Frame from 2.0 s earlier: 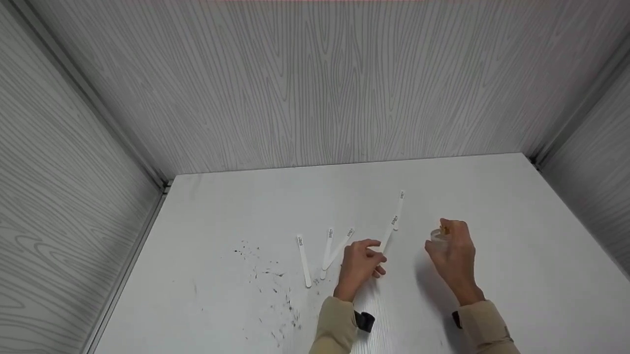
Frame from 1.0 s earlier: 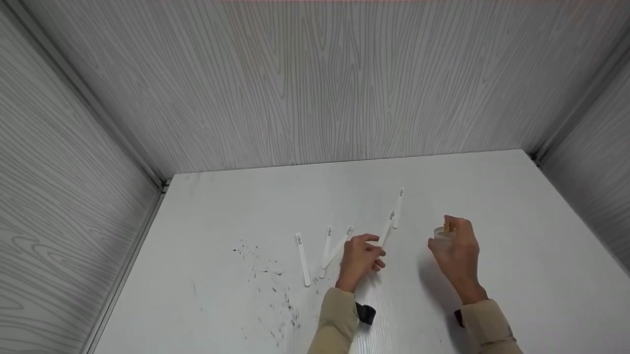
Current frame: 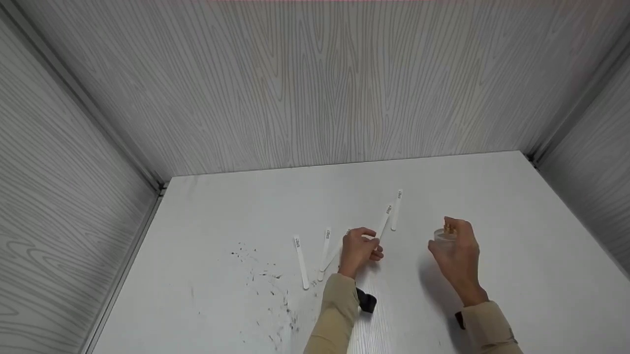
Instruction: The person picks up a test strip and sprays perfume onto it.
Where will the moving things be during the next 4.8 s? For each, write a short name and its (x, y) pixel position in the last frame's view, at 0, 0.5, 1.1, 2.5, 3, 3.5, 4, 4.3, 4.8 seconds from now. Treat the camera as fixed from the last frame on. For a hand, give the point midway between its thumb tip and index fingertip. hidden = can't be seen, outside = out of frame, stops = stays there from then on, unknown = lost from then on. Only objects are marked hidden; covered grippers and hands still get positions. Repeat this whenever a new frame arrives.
white paper test strip: (382, 226) (382, 222) (378, 219) (384, 211) (376, 205) stops
left hand: (374, 233) (374, 228) (374, 220) (374, 214) (371, 211) (372, 214) (365, 221) (360, 225) (350, 229)

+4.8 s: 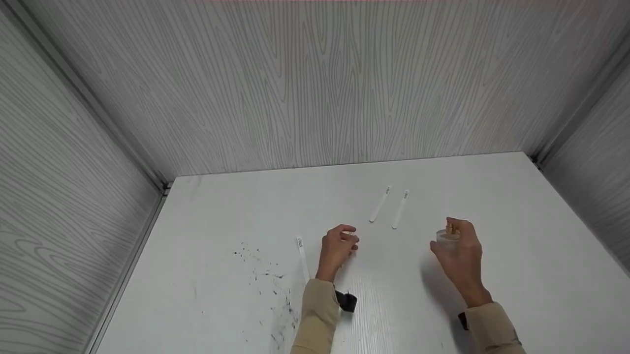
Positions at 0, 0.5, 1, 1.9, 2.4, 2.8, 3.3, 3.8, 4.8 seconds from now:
left hand: (352, 229) (341, 235) (332, 236) (324, 239) (326, 246) (326, 250) (326, 250) (327, 251) (340, 243)

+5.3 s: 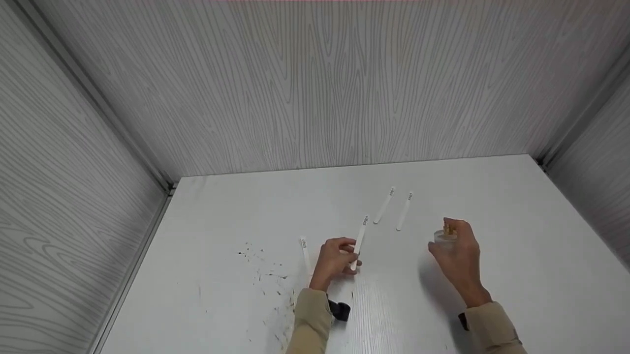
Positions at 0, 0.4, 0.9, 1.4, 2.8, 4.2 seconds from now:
white paper test strip: (359, 243) (367, 242) (377, 243) (380, 243) (388, 243) (388, 243)
left hand: (354, 245) (360, 244) (369, 244) (373, 245) (381, 244) (381, 245)

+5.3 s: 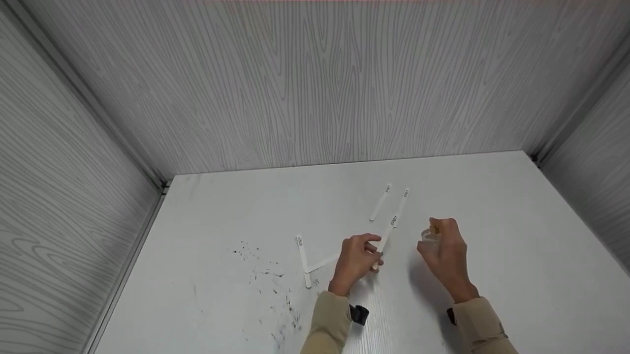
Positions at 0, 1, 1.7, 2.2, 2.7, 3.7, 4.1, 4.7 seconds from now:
glass perfume bottle with gold sprayer: (430, 237) (430, 237) (435, 239) (432, 236) (436, 235) (439, 236) (442, 235) (446, 235)
white paper test strip: (385, 240) (385, 240) (388, 241) (383, 240) (380, 237) (370, 224) (372, 220) (367, 211)
left hand: (377, 242) (377, 242) (381, 244) (375, 243) (373, 239) (362, 228) (363, 225) (360, 219)
right hand: (424, 227) (425, 228) (429, 229) (426, 226) (429, 225) (431, 226) (432, 225) (436, 225)

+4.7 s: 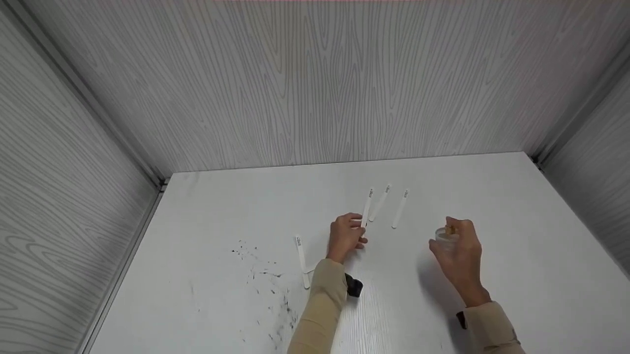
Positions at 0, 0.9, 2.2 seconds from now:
white paper test strip: (366, 211) (362, 201) (362, 199)
left hand: (359, 219) (353, 213) (339, 218)

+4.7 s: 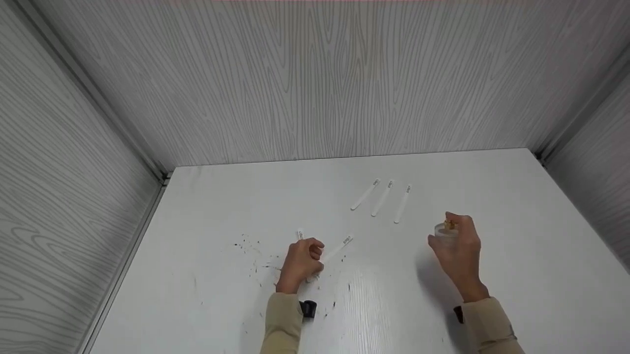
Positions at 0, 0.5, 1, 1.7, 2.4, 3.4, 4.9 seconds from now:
white paper test strip: (332, 255) (330, 255) (336, 259) (341, 243) (359, 237) (373, 234) (385, 235)
white paper test strip: (299, 236) (298, 237) (302, 237) (307, 251) stops
left hand: (318, 252) (318, 254) (319, 252) (333, 241) (353, 236) (365, 236) (375, 238)

